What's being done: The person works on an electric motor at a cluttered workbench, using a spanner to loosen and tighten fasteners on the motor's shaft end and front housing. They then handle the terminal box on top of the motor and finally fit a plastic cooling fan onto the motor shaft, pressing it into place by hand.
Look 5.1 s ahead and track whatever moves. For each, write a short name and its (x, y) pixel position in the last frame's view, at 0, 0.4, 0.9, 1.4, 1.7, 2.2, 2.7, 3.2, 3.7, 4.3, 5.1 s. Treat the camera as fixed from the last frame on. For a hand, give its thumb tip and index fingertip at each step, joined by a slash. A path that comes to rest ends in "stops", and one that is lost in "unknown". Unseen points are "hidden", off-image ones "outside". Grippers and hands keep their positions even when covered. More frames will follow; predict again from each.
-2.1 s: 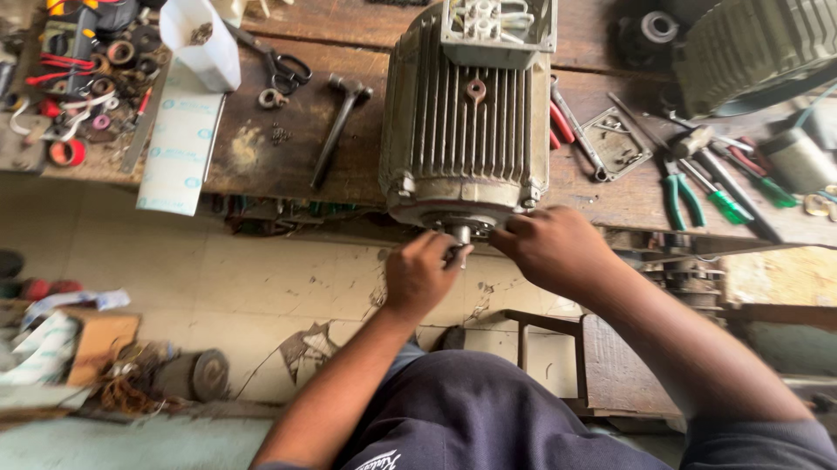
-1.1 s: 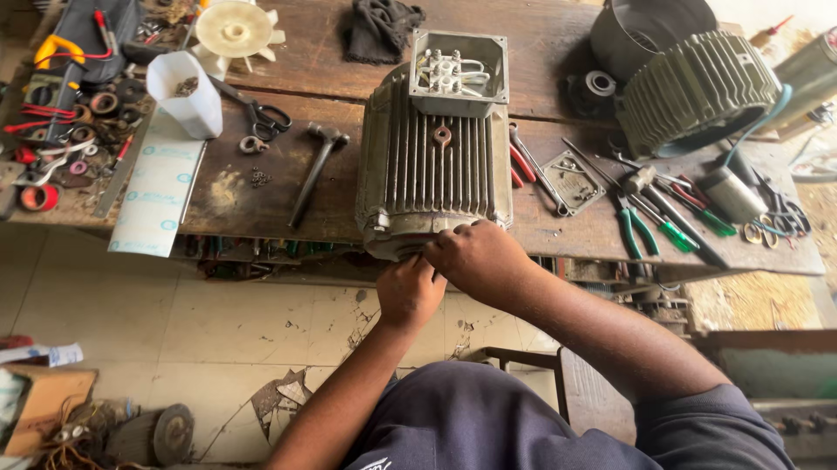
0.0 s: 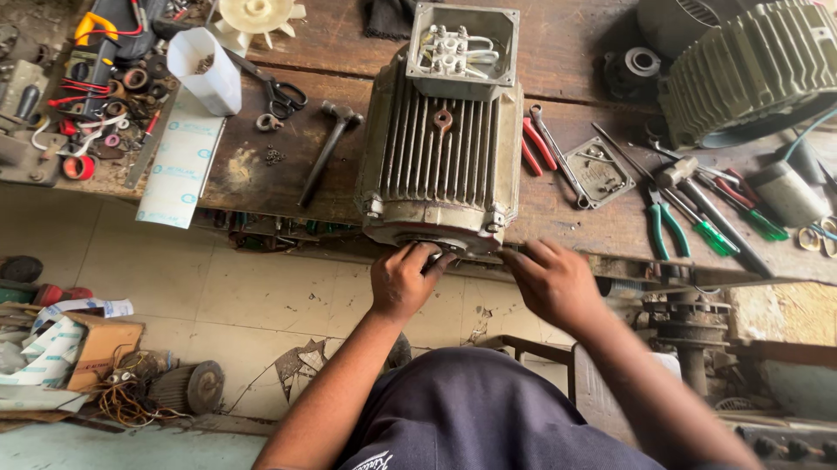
small silver spanner: (481, 258) (477, 262) (473, 266) (468, 270) (476, 257) (466, 257) (457, 258) (478, 255) (469, 251) (459, 247) (475, 258)
right hand: (509, 267)/(502, 249) (463, 244)/(462, 239) (479, 240)/(456, 222) (461, 276)/(464, 267) (504, 262)/(491, 242) (446, 244)/(447, 239) (439, 263)/(443, 257) (511, 268)/(498, 252) (446, 249)/(439, 234) (475, 245)/(470, 239) (508, 274)/(493, 254)

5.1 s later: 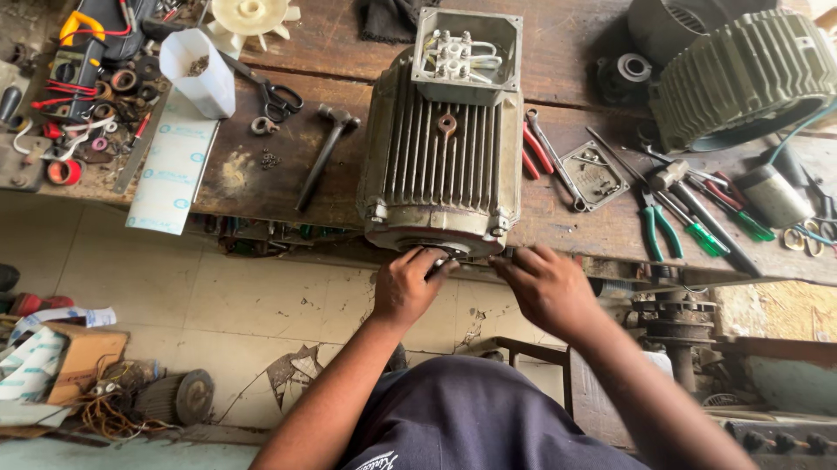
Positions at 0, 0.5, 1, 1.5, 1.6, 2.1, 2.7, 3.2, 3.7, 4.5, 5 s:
small silver spanner: (476, 261) (476, 260) (476, 258) (476, 257) (475, 257) (473, 270) (460, 252) (459, 253) (471, 258) (468, 262) (442, 247)
left hand: (455, 264)/(441, 254) (460, 261)/(446, 253) (463, 259)/(445, 256) (453, 257)/(439, 257) (452, 255)/(436, 257) (456, 259)/(440, 253) (463, 260)/(440, 259) (465, 259)/(443, 260) (458, 258)/(443, 257) (446, 261)/(437, 260) (421, 274)/(404, 253)
right hand: (509, 277)/(494, 257) (461, 253)/(461, 246) (470, 249)/(469, 238) (492, 256)/(499, 253) (490, 258)/(496, 254) (493, 271)/(493, 261) (489, 250)/(484, 243) (483, 251)/(486, 243) (496, 261)/(497, 254) (491, 267)/(499, 262) (460, 267)/(468, 260)

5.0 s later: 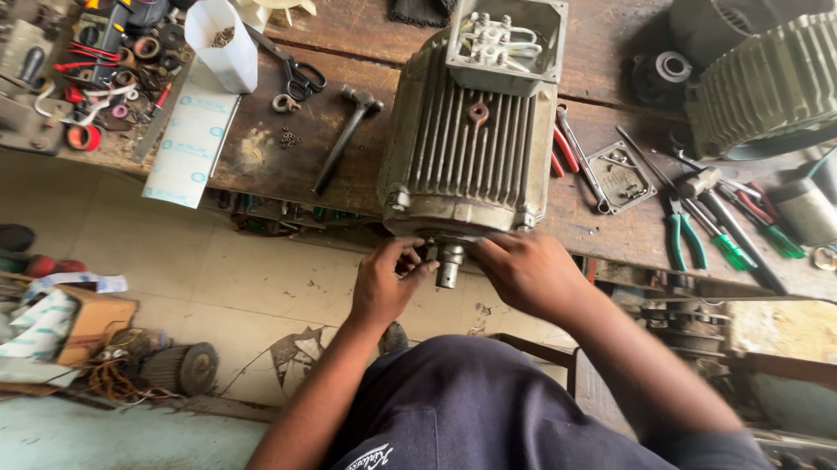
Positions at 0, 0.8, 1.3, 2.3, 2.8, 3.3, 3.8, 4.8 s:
small silver spanner: (460, 240) hidden hidden (475, 259) hidden hidden hidden hidden
left hand: (435, 266)/(420, 243) (454, 248)/(439, 230) (451, 244)/(441, 239) (438, 263)/(432, 239) (447, 246)/(433, 231) (442, 243)/(428, 229) (445, 245)/(430, 231) (441, 250)/(425, 237)
right hand: (477, 263)/(485, 256) (434, 236)/(440, 228) (391, 242)/(393, 234) (495, 273)/(491, 265) (414, 235)/(416, 223) (402, 220)/(410, 204) (421, 238)/(410, 228) (422, 233)/(427, 229)

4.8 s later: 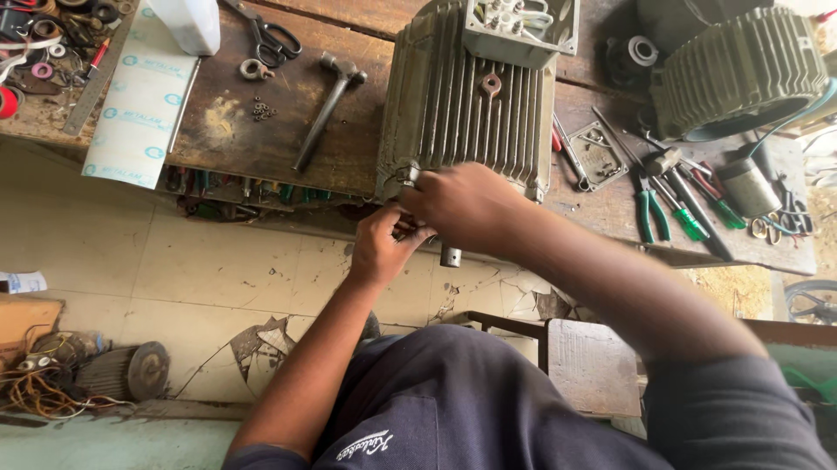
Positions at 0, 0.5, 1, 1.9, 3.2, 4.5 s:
small silver spanner: hidden hidden hidden (459, 223) hidden (487, 264)
right hand: (421, 212)/(425, 207) (401, 210)/(402, 203) (393, 236)/(388, 223) (481, 242)/(488, 239) (371, 222)/(371, 213) (488, 275)/(490, 266)

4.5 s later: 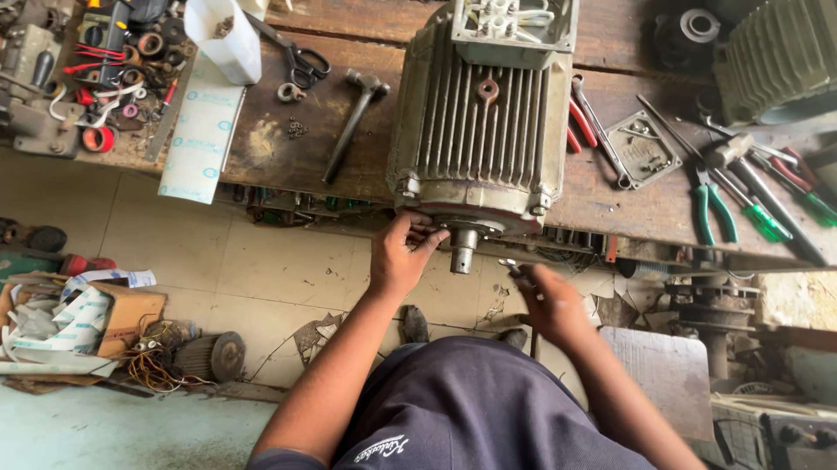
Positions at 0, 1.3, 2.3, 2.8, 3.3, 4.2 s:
small silver spanner: (514, 269) hidden (474, 232) (474, 223) hidden hidden
left hand: (444, 232)/(430, 224) (453, 226)/(432, 205) (450, 224)/(434, 218) (448, 250)/(437, 222) (450, 231)/(439, 217) (452, 225)/(437, 215)
right hand: (514, 281)/(517, 271) (395, 223)/(402, 214) (499, 246)/(508, 247) (493, 252)/(484, 238) (411, 225)/(415, 220) (396, 221)/(402, 213)

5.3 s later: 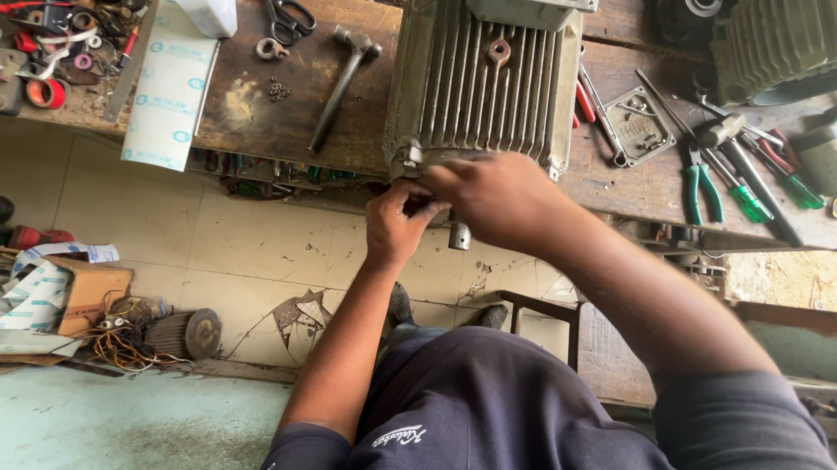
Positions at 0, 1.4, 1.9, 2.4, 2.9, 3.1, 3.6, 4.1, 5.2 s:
left hand: (443, 202)/(427, 191) (447, 205)/(436, 196) (442, 204)/(428, 197) (446, 205)/(430, 198) (443, 207)/(431, 200) (431, 207)/(422, 200) (423, 209)/(413, 202) (434, 204)/(438, 194) (448, 207)/(435, 201)
right hand: (451, 190)/(449, 186) (397, 200)/(403, 194) (399, 199)/(398, 184) (420, 189)/(421, 182) (496, 218)/(491, 208) (498, 226)/(490, 217) (491, 222)/(492, 216) (509, 210)/(508, 196) (501, 221)/(507, 219)

